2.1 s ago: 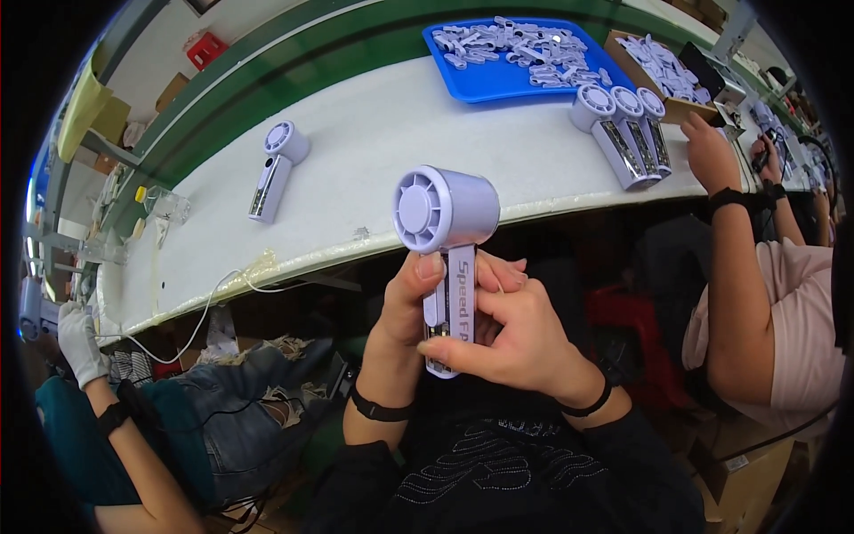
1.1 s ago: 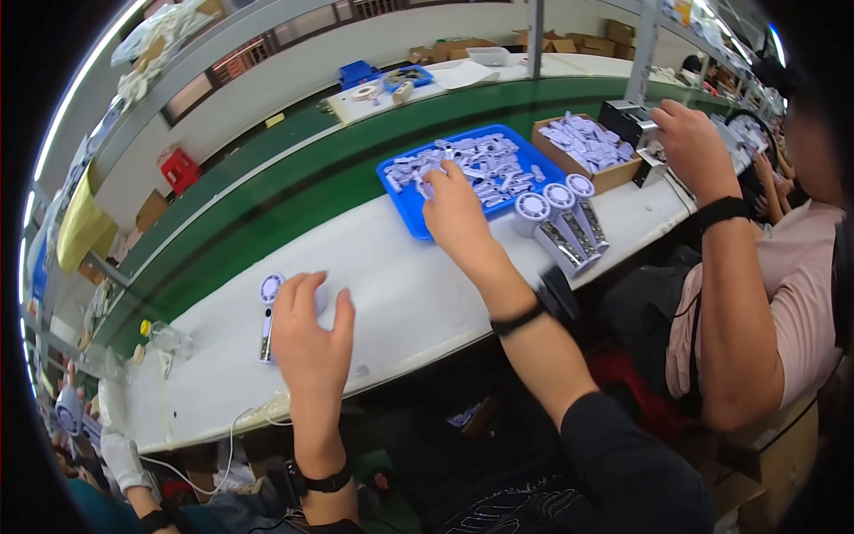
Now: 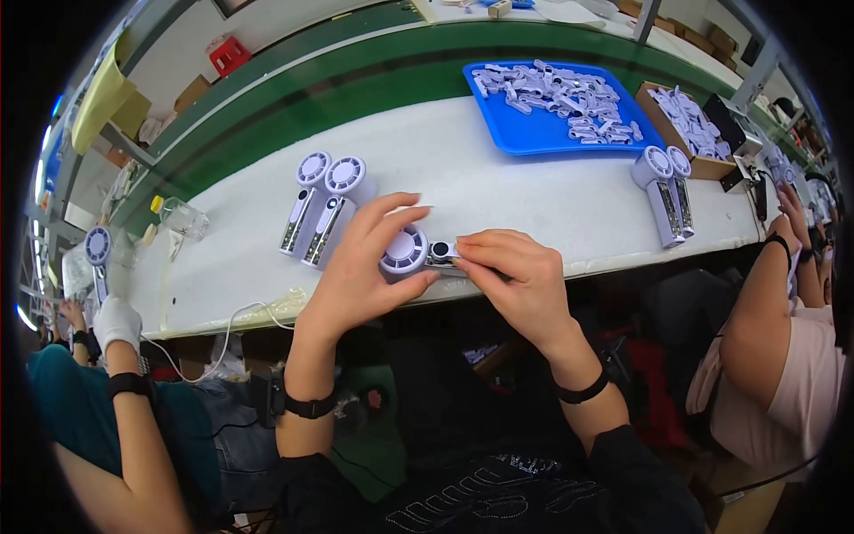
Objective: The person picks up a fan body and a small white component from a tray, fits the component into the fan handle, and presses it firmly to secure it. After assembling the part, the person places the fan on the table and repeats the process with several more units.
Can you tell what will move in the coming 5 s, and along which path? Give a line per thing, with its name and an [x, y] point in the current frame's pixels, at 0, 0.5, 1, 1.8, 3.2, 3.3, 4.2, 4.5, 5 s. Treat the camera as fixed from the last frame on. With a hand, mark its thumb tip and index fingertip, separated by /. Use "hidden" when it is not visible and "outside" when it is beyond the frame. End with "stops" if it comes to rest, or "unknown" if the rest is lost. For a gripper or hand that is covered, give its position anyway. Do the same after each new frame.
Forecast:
lavender handheld fan: [427, 258] [432, 265] [437, 266] [440, 265] [517, 315] [506, 323] [465, 346] [452, 341] [445, 352]
small white button cover: [450, 250] [453, 252] [458, 256] [456, 256] [517, 349] [510, 364] [496, 339] [492, 360] [484, 344]
left hand: [427, 262]/[412, 214] [436, 261]/[441, 246] [435, 265]/[441, 249] [436, 273]/[440, 245] [499, 388]/[457, 264] [540, 430]/[531, 296] [476, 357]/[408, 277] [450, 345]/[398, 281] [441, 364]/[391, 297]
right hand: [466, 260]/[464, 245] [470, 261]/[466, 247] [476, 263]/[472, 245] [469, 277]/[470, 245] [498, 378]/[495, 349] [493, 383]/[495, 351] [510, 351]/[503, 326] [512, 351]/[513, 328] [495, 361]/[495, 341]

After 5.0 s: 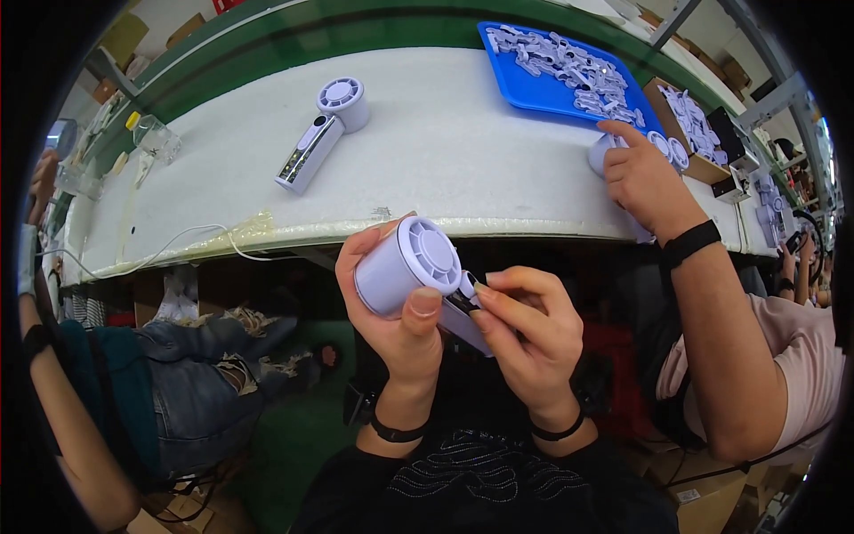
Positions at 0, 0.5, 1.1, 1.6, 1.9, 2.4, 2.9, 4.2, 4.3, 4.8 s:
lavender handheld fan: [430, 286] [433, 291] [426, 295] [427, 293] [432, 297] [420, 299] [475, 308] [451, 284] [458, 268] [244, 74]
small white button cover: [470, 287] [469, 305] [461, 310] [463, 307] [466, 314] [453, 320] [481, 350] [449, 336] [431, 319] [332, 215]
left hand: [426, 297]/[369, 225] [427, 306]/[374, 223] [420, 313]/[366, 225] [417, 306]/[368, 223] [440, 310]/[372, 228] [399, 316]/[366, 233] [424, 326]/[478, 225] [472, 324]/[498, 278] [491, 289]/[494, 242] [253, 68]/[232, 65]
right hand: [479, 309]/[484, 284] [478, 333]/[474, 303] [473, 334]/[472, 310] [481, 330]/[478, 308] [481, 336]/[479, 316] [464, 342]/[464, 317] [463, 385]/[458, 356] [445, 360]/[459, 326] [450, 332]/[465, 300] [534, 64]/[536, 59]

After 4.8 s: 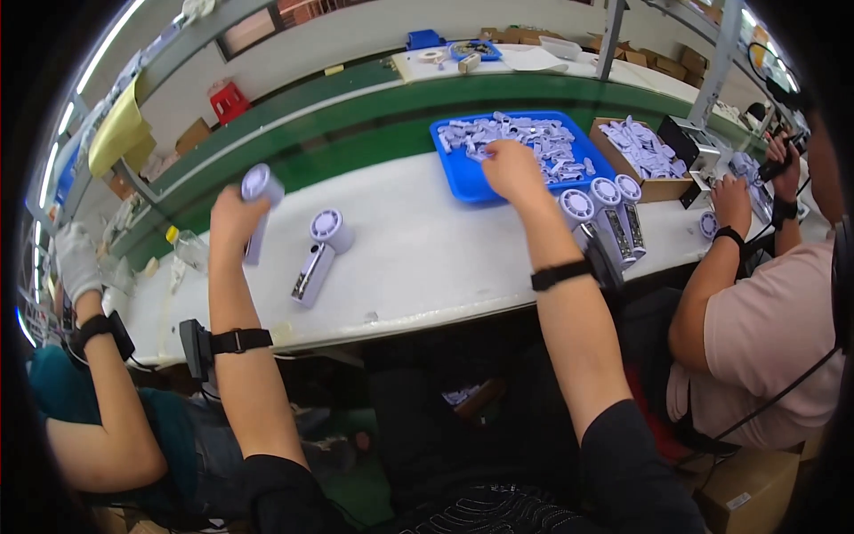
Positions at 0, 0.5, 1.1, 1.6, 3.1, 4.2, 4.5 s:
lavender handheld fan: [258, 207] [273, 248] stops
lavender handheld fan: [584, 226] [584, 226] [538, 244] [445, 288] [453, 292] [445, 287] [453, 301]
small white button cover: [341, 321] [266, 251] stops
small white button cover: hidden hidden [572, 252] [459, 281] [470, 293] [469, 293] [475, 310]
left hand: [264, 201]/[246, 197] [379, 171]/[373, 140] [518, 258]/[528, 213] [440, 293]/[447, 257] [449, 307]/[458, 283] [455, 314]/[462, 288] [444, 318]/[455, 293]
right hand: [484, 156]/[488, 148] [494, 174]/[498, 165] [583, 266]/[585, 249] [478, 296]/[474, 282] [482, 314]/[481, 287] [478, 313]/[478, 287] [477, 326]/[476, 288]

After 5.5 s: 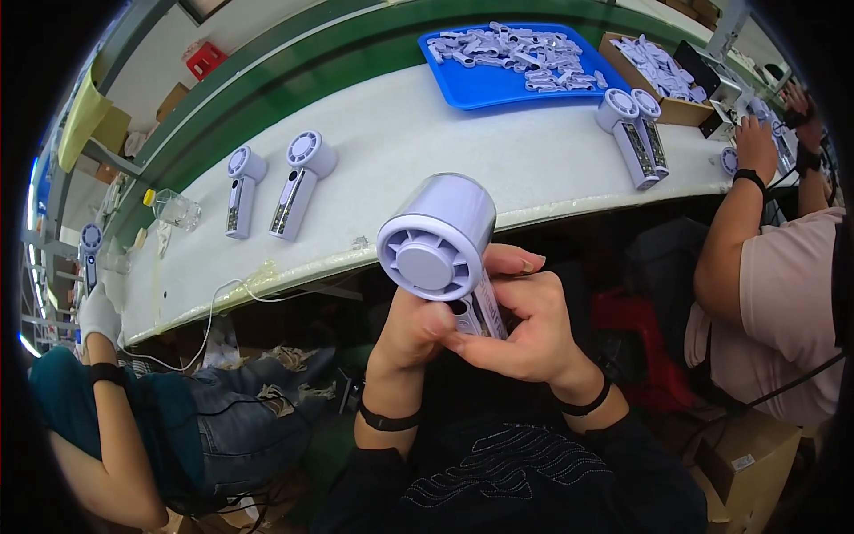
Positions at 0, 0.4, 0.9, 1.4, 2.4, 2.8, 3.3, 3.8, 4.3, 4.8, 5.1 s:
lavender handheld fan: [451, 264] [472, 249] [455, 259] [452, 276] [424, 300] [427, 294] [454, 296] [445, 284] [416, 291] [414, 290] [411, 299]
small white button cover: [466, 316] [479, 302] [463, 305] [464, 330] [452, 341] [447, 345] [462, 348] [455, 333] [445, 336] [444, 333] [452, 342]
left hand: [452, 320]/[510, 253] [475, 370]/[495, 234] [524, 380]/[493, 257] [511, 389]/[485, 260] [458, 340]/[481, 305] [451, 326]/[486, 313] [444, 389]/[492, 336] [415, 356]/[490, 296] [426, 321]/[466, 276] [423, 316]/[462, 278] [432, 327]/[464, 276]
right hand: [449, 337]/[464, 311] [449, 332]/[465, 300] [436, 344]/[445, 323] [426, 355]/[434, 324] [423, 376]/[419, 309] [424, 383]/[421, 314] [430, 371]/[441, 337] [436, 365]/[447, 336] [434, 357]/[448, 328] [439, 358]/[447, 323] [443, 363]/[446, 313]

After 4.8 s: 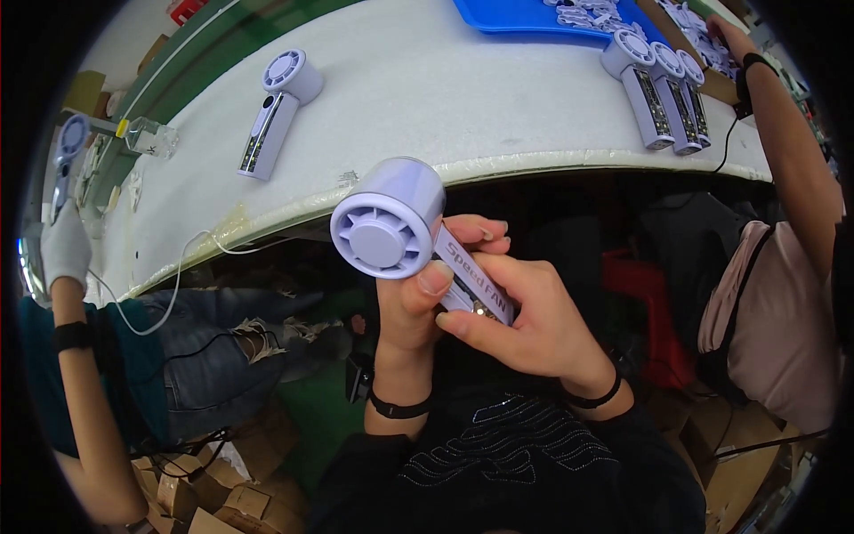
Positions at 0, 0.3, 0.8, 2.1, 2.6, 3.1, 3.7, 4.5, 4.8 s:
lavender handheld fan: [420, 244] [417, 256] [413, 282] [205, 122] [162, 118] stops
lavender handheld fan: [636, 83] [636, 83] [636, 83] [636, 83] [636, 83] [636, 83] [623, 83] [475, 126] [484, 130]
small white button cover: [454, 298] [464, 310] [455, 344] hidden hidden hidden hidden hidden hidden
small white button cover: hidden hidden hidden outside outside [621, 167] [674, 153] [508, 120] [509, 123]
left hand: [432, 280]/[477, 229] [445, 297]/[481, 226] [491, 422]/[506, 274] [222, 133]/[206, 141] [419, 23]/outside [611, 144]/[609, 155] [599, 83]/[628, 50] [488, 139]/[494, 105] [486, 139]/[494, 117]
right hand: [445, 328]/[456, 283] [450, 334]/[455, 271] [444, 364]/[458, 305] outside [505, 14]/[511, 7] [630, 175]/[657, 136] [679, 174]/[683, 162] [530, 137]/[522, 113] [532, 141]/[522, 121]

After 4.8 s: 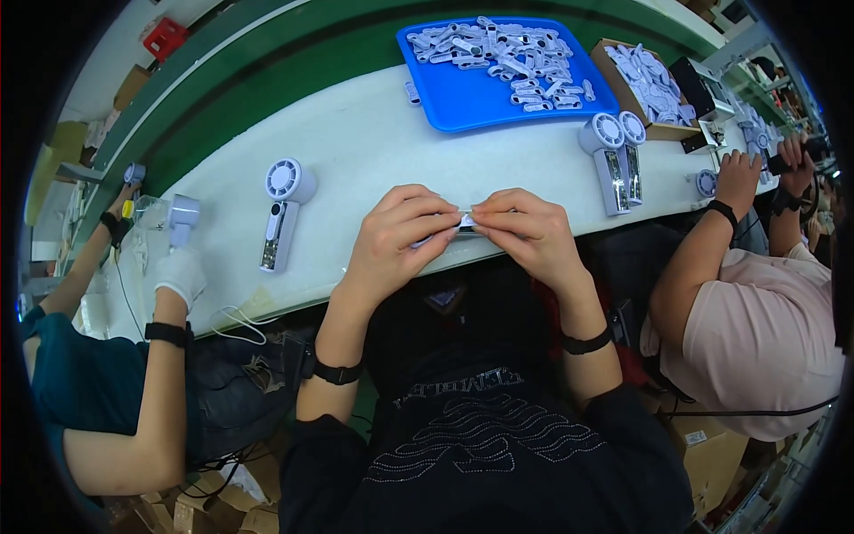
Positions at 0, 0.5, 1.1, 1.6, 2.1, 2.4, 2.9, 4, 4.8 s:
lavender handheld fan: [447, 231] [449, 227] [452, 229] [449, 215] [463, 327] [443, 323] [366, 252] [226, 240] [226, 240]
lavender handheld fan: hidden hidden hidden hidden hidden hidden [729, 201] [729, 201] [455, 279]
small white button cover: [466, 219] [457, 218] [460, 221] [459, 203] [483, 282] [469, 285] hidden [225, 248] [225, 248]
left hand: [449, 234]/[454, 218] [444, 233]/[449, 218] [447, 239]/[451, 221] [448, 231]/[454, 209] [454, 354]/[476, 312] [443, 347]/[447, 285] [356, 271]/[311, 206] [498, 116]/[497, 74] [426, 238]/[416, 186]
right hand: [484, 229]/[476, 217] [478, 229]/[471, 214] [480, 238]/[474, 214] [472, 239]/[475, 210] [491, 349]/[469, 344] [483, 347]/[447, 333] [403, 298]/[400, 232] [435, 201]/[430, 184] [488, 228]/[485, 211]

